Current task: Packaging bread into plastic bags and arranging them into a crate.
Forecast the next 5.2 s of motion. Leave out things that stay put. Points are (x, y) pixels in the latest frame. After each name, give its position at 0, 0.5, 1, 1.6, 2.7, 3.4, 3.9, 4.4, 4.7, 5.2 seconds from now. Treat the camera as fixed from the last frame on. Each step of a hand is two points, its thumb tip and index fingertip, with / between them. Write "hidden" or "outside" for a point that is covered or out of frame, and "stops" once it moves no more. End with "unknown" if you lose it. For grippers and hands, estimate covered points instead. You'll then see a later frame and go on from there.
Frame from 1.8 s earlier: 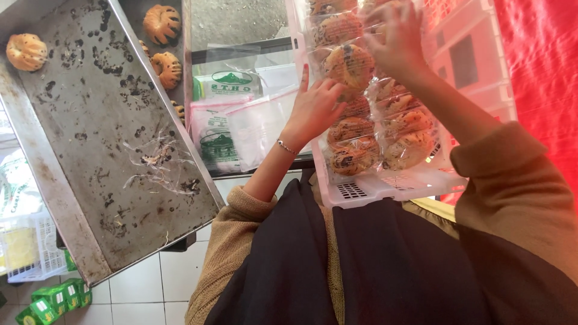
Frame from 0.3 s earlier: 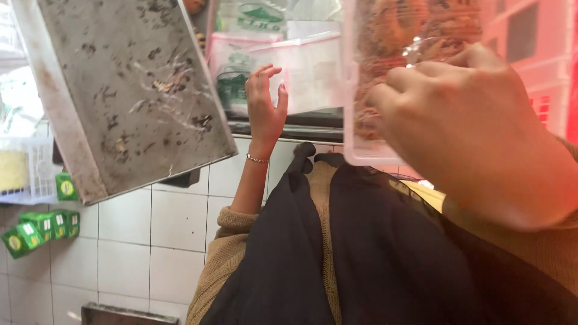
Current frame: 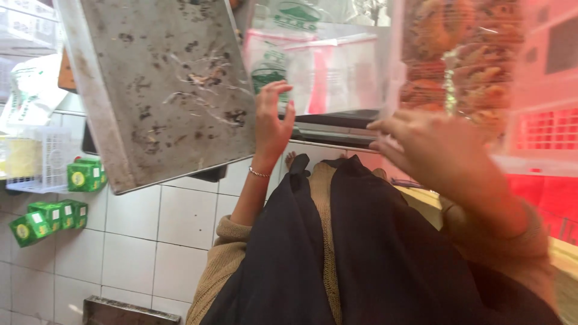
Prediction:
clear plastic bag: hidden hidden hidden (319, 84) outside (178, 58) (157, 66) (164, 79) (167, 82) (151, 81)
left hand: (288, 102)/(287, 87) (247, 111)/(247, 101) (221, 112)/(220, 102) (212, 106)/(211, 98) (182, 90)/(184, 80) (158, 79)/(153, 67) (165, 81)/(158, 77) (177, 85)/(169, 83) (183, 81)/(164, 74) (200, 77)/(154, 57)
right hand: (374, 148)/(380, 133) (304, 108)/(315, 85) (300, 98)/(308, 67) (314, 79)/(313, 79) (251, 9)/(234, 6) (185, 32)/(172, 31) (176, 32)/(149, 8) (166, 69)/(164, 69) (182, 84)/(175, 69) (178, 76)/(188, 71)

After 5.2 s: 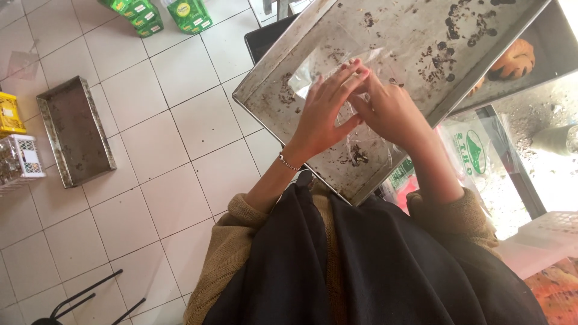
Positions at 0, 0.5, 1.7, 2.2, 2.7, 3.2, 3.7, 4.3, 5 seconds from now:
clear plastic bag: (336, 77) (344, 75) (348, 90) (346, 85) (348, 85) (344, 84) (313, 74) (312, 82) (322, 86)
left hand: (366, 119)/(363, 75) (355, 109)/(371, 83) (329, 80)/(319, 49) (331, 79)/(315, 49) (337, 86)/(324, 56) (333, 76)/(329, 54) (299, 64)/(299, 58) (293, 67)/(299, 66) (300, 67)/(313, 70)
right hand: (353, 95)/(361, 97) (355, 103)/(360, 101) (341, 114)/(341, 97) (337, 115)/(343, 94) (327, 123)/(339, 74) (336, 115)/(336, 94) (422, 17)/(409, 17) outside outside

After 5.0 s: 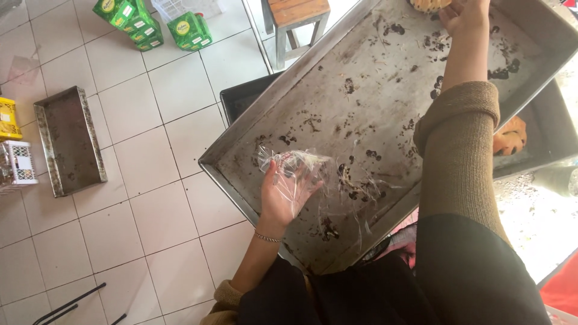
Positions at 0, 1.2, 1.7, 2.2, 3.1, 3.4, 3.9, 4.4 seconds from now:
clear plastic bag: (294, 176) (297, 175) (293, 177) (280, 173) (292, 164) (289, 164) (313, 166) (329, 163)
round chocolate chip bun: (430, 3) hidden hidden hidden (313, 231) (326, 218) (325, 211) (338, 192)
left hand: (272, 161)/(291, 152) (274, 162)/(295, 154) (271, 165)/(290, 155) (253, 160)/(279, 145) (264, 155)/(299, 128) (266, 173)/(293, 127) (286, 183)/(299, 125) (305, 167)/(317, 135)

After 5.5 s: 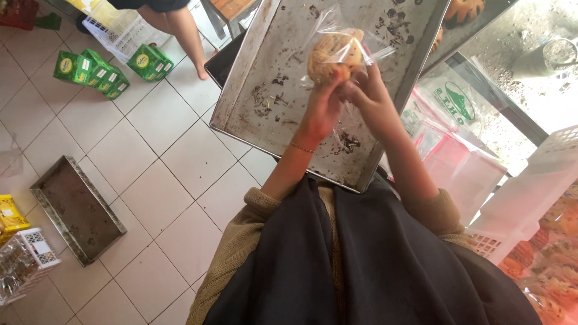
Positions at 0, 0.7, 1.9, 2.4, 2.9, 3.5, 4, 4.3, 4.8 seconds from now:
clear plastic bag: (341, 50) (343, 74) (334, 84) (347, 80) (337, 109) (325, 116) (309, 104) (315, 105) (325, 108)
round chocolate chip bun: (336, 57) (341, 73) (329, 93) (341, 104) (331, 125) (326, 132) (311, 122) (314, 122) (325, 118)
left hand: (336, 76)/(344, 62) (291, 73)/(336, 90) (298, 81)/(313, 57) (299, 68)/(323, 42) (309, 75)/(328, 55) (313, 87)/(324, 67) (271, 80)/(295, 58) (272, 80)/(300, 61) (283, 85)/(303, 62)
right hand: (353, 81)/(362, 53) (370, 76)/(379, 73) (380, 72)/(384, 74) (396, 57)/(401, 58) (335, 74)/(344, 66) (347, 50)/(347, 47) (420, 34)/outside (362, 71)/(364, 69) (356, 80)/(334, 78)

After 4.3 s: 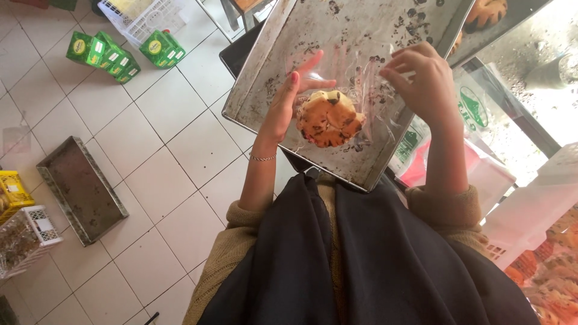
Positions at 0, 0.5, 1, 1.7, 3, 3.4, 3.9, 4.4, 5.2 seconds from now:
clear plastic bag: (332, 101) (342, 104) (345, 109) (346, 120) (339, 108) (339, 103) (346, 99) (354, 101) (410, 130)
round chocolate chip bun: (330, 118) (341, 115) (345, 115) (342, 126) (333, 111) (332, 106) (338, 101) (345, 105) (406, 136)
left hand: (292, 71)/(321, 54) (303, 77)/(325, 56) (306, 79)/(332, 69) (295, 101)/(298, 117) (317, 107)/(320, 75) (314, 99)/(315, 67) (317, 81)/(331, 63) (313, 72)/(337, 68) (376, 130)/(395, 111)
right hand: (383, 70)/(386, 69) (377, 79)/(355, 75) (391, 79)/(378, 70) (398, 101)/(404, 117) (377, 91)/(365, 85) (402, 77)/(386, 74) (383, 86)/(384, 84) (404, 85)/(398, 86) (388, 155)/(421, 134)

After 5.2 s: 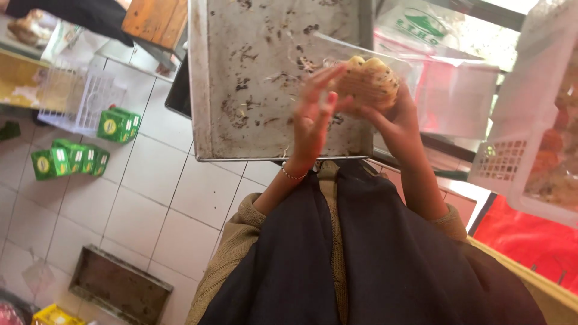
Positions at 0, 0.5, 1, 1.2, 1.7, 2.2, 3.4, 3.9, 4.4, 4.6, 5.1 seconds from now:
clear plastic bag: (366, 77) (432, 103) (564, 157) outside outside outside outside outside outside outside outside
round chocolate chip bun: (366, 83) (430, 109) (559, 161) outside outside outside outside outside outside outside outside
left hand: (337, 95)/(342, 68) (392, 99)/(399, 77) (528, 120)/(539, 123) outside outside outside (575, 84)/outside outside outside outside outside
right hand: (361, 110)/(378, 74) (442, 132)/(451, 92) (565, 191)/outside outside outside outside outside outside outside outside outside

